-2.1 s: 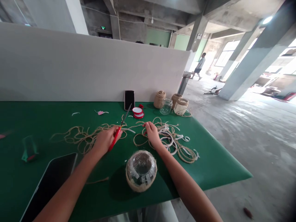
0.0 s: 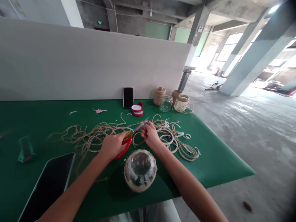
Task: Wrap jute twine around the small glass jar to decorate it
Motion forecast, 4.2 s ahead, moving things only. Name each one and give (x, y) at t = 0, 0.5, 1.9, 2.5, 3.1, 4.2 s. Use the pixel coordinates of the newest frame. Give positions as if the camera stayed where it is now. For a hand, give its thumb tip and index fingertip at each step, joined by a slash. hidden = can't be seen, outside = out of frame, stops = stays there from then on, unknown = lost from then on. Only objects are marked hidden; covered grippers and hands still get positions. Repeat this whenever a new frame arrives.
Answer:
red and yellow scissors: (130, 136) (129, 132) (93, 136) stops
jute twine: (145, 125) (143, 124) (137, 123) (133, 149) (135, 175) (138, 176)
left hand: (129, 139)/(127, 134) (129, 136)/(123, 135) (134, 126)/(136, 122) (131, 155)/(131, 154) (127, 176)/(132, 175) (124, 178)/(134, 175)
right hand: (143, 124)/(147, 123) (143, 123)/(147, 124) (140, 120)/(138, 115) (140, 149)/(133, 149) (147, 181)/(139, 179) (159, 189)/(149, 180)

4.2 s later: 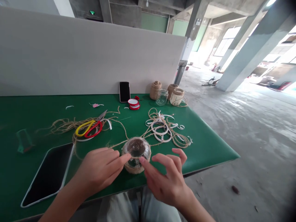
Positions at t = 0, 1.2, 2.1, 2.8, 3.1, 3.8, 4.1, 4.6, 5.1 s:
jute twine: (133, 158) (128, 155) (130, 155) (129, 155) (130, 155) (130, 155) (128, 154) (126, 151) (126, 152)
left hand: (120, 160)/(129, 158) (122, 158)/(126, 157) (122, 155)/(126, 155) (122, 154)/(124, 155) (120, 156)/(126, 154) (121, 157)/(130, 155) (121, 154)/(128, 153) (122, 151)/(125, 148) (122, 150)/(126, 146)
right hand: (151, 167)/(142, 159) (129, 173)/(156, 136) (134, 171)/(143, 137) (138, 173)/(138, 158) (140, 171)/(144, 168) (139, 170)/(134, 155) (137, 169)/(131, 159) (137, 165)/(138, 140) (131, 162)/(144, 132)

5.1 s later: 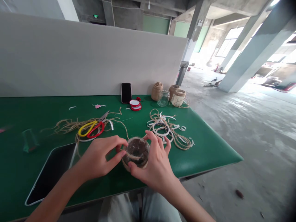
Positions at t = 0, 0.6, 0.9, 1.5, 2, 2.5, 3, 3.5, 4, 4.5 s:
left hand: (123, 151)/(127, 147) (120, 155)/(126, 145) (121, 155)/(127, 145) (121, 153)/(126, 142) (120, 156)/(128, 157) (119, 158)/(127, 157) (122, 158)/(129, 153) (123, 158)/(128, 151) (117, 149)/(115, 151) (118, 147)/(116, 149)
right hand: (133, 163)/(145, 133) (142, 162)/(135, 136) (131, 173)/(141, 131) (138, 169)/(138, 137) (140, 169)/(140, 140) (147, 172)/(138, 159) (149, 171)/(139, 165) (145, 174)/(133, 164) (142, 173)/(140, 171) (130, 174)/(127, 161)

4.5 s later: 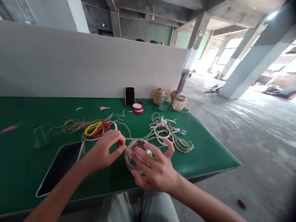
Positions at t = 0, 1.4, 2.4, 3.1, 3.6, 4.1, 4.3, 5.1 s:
round glass jar partly wrapped in twine: (136, 154) (138, 156) (137, 159) (137, 159) (137, 158) (135, 159) (138, 160) (142, 159)
jute twine: (127, 149) (129, 147) (131, 156) (131, 157) (129, 154) (128, 149) (129, 148) (133, 154)
left hand: (123, 145)/(121, 148) (127, 143)/(125, 145) (126, 156)/(130, 159) (128, 155)/(129, 158) (125, 154)/(132, 149) (125, 148)/(130, 144) (125, 148)/(129, 145) (129, 157)/(135, 153)
right hand: (134, 169)/(132, 158) (133, 160)/(157, 128) (144, 176)/(137, 159) (144, 173)/(139, 169) (138, 170)/(136, 165) (135, 170)/(134, 163) (134, 167)/(147, 136) (150, 166)/(145, 135)

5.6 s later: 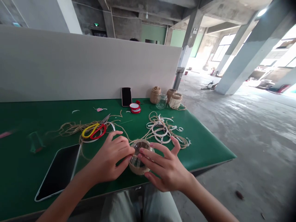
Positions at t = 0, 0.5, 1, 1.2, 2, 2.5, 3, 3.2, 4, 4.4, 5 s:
round glass jar partly wrapped in twine: (140, 157) (138, 156) (139, 157) (138, 157) (142, 156) (144, 153) (143, 153) (143, 152) (143, 153) (142, 152) (146, 149)
jute twine: (135, 154) (130, 152) (129, 153) (129, 153) (131, 154) (138, 152) (138, 150) (138, 149) (137, 148) (133, 146) (137, 147)
left hand: (128, 156)/(132, 158) (125, 151)/(128, 151) (123, 152)/(126, 153) (123, 151)/(126, 153) (124, 153)/(127, 155) (130, 153)/(138, 154) (132, 150)/(137, 151) (133, 149)/(137, 151) (133, 148)/(136, 149) (129, 147)/(132, 145) (131, 147)/(135, 149)
right hand: (148, 171)/(138, 159) (147, 170)/(140, 167) (143, 169)/(134, 160) (143, 168)/(135, 165) (144, 164)/(149, 131) (149, 164)/(145, 140) (148, 166)/(144, 156) (149, 164)/(143, 155) (145, 152)/(144, 150) (140, 154)/(141, 148) (153, 159)/(147, 148)

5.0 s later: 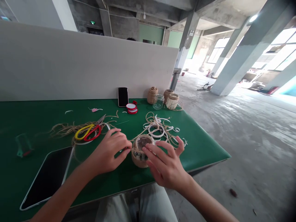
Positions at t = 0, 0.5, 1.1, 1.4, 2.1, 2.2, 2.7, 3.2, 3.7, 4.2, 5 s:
jute twine: (133, 149) (133, 149) (123, 139) (121, 135) (127, 142) (127, 143) (134, 147) (134, 146) (134, 143) (135, 143) (135, 146)
left hand: (127, 149)/(130, 151) (127, 147)/(130, 150) (102, 127)/(105, 130) (137, 153)/(139, 145) (92, 130)/(91, 133) (86, 131)/(86, 124) (130, 152)/(135, 148) (129, 148)/(133, 147) (131, 145)/(136, 142) (132, 146)/(136, 143) (131, 148)/(136, 144)
right hand: (149, 161)/(143, 150) (147, 162)/(142, 157) (145, 161)/(143, 158) (146, 162)/(143, 159) (146, 162)/(142, 157) (146, 162)/(142, 156) (146, 161)/(142, 156) (144, 162)/(140, 156) (139, 159)/(152, 131) (140, 155)/(147, 129) (143, 163)/(137, 153)

